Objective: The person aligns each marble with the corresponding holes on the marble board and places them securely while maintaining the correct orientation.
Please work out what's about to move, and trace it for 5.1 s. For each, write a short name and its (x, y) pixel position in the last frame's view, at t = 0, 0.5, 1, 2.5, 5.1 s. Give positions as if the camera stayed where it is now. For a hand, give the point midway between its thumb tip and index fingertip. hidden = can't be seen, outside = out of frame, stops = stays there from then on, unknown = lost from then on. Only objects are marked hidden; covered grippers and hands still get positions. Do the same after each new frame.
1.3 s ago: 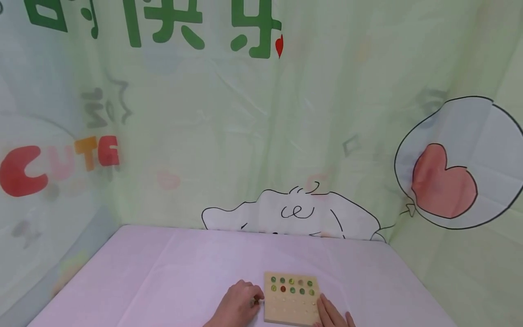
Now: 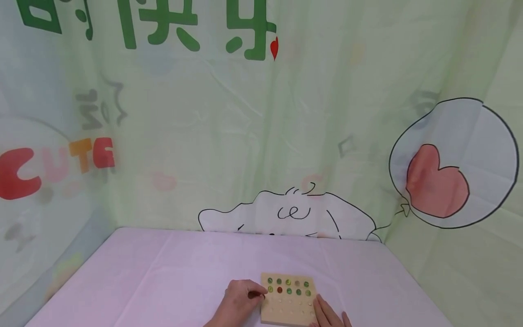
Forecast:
left hand: (278, 296) (289, 296) (304, 297) (325, 300) (277, 276)

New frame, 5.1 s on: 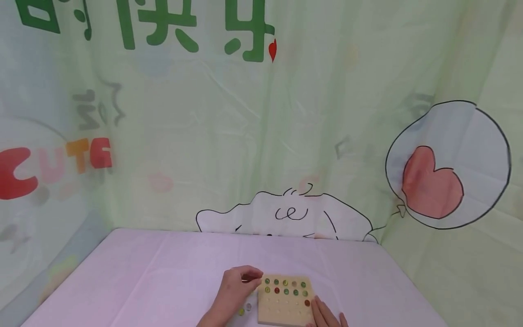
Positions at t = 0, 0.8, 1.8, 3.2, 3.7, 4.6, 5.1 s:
left hand: (274, 276) (269, 284) (272, 288) (291, 286) (301, 289) (313, 293) (313, 296)

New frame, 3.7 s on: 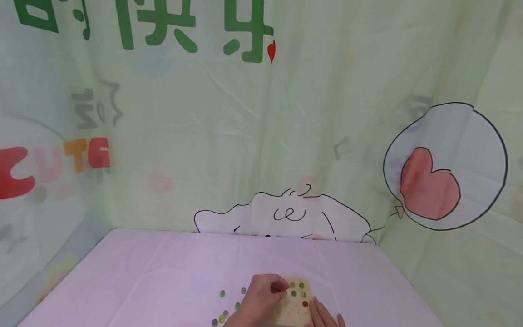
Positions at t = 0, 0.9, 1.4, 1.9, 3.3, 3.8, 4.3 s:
left hand: (299, 290) (311, 294) (311, 297) (308, 293) (272, 278) (260, 279) (260, 284)

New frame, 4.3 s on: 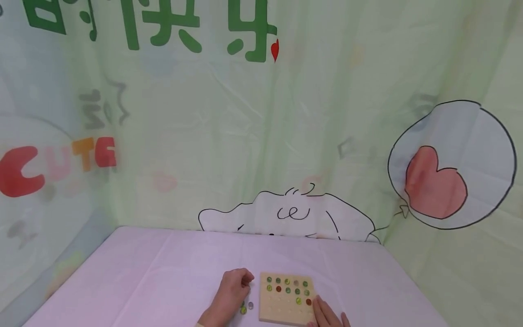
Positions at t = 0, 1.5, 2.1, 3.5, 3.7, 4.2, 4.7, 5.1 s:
left hand: (264, 283) (284, 280) (294, 286) (305, 294) (304, 294) (301, 289) (288, 284) (276, 282)

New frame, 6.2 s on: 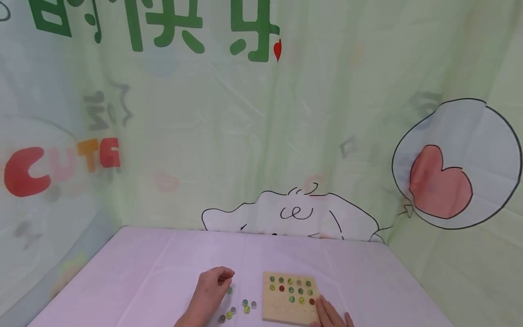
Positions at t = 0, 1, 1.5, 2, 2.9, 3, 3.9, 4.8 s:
green glass marble: (230, 291) (233, 287) hidden hidden hidden hidden hidden (282, 298)
left hand: (245, 277) (248, 288) (251, 283) (262, 278) (282, 282) (284, 283) (296, 294) (294, 290)

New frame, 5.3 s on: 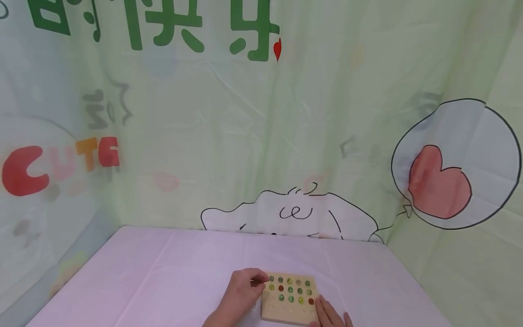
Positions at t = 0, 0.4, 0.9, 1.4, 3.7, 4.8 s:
left hand: (279, 283) (272, 285) (270, 298) (270, 302) (287, 293) (263, 283)

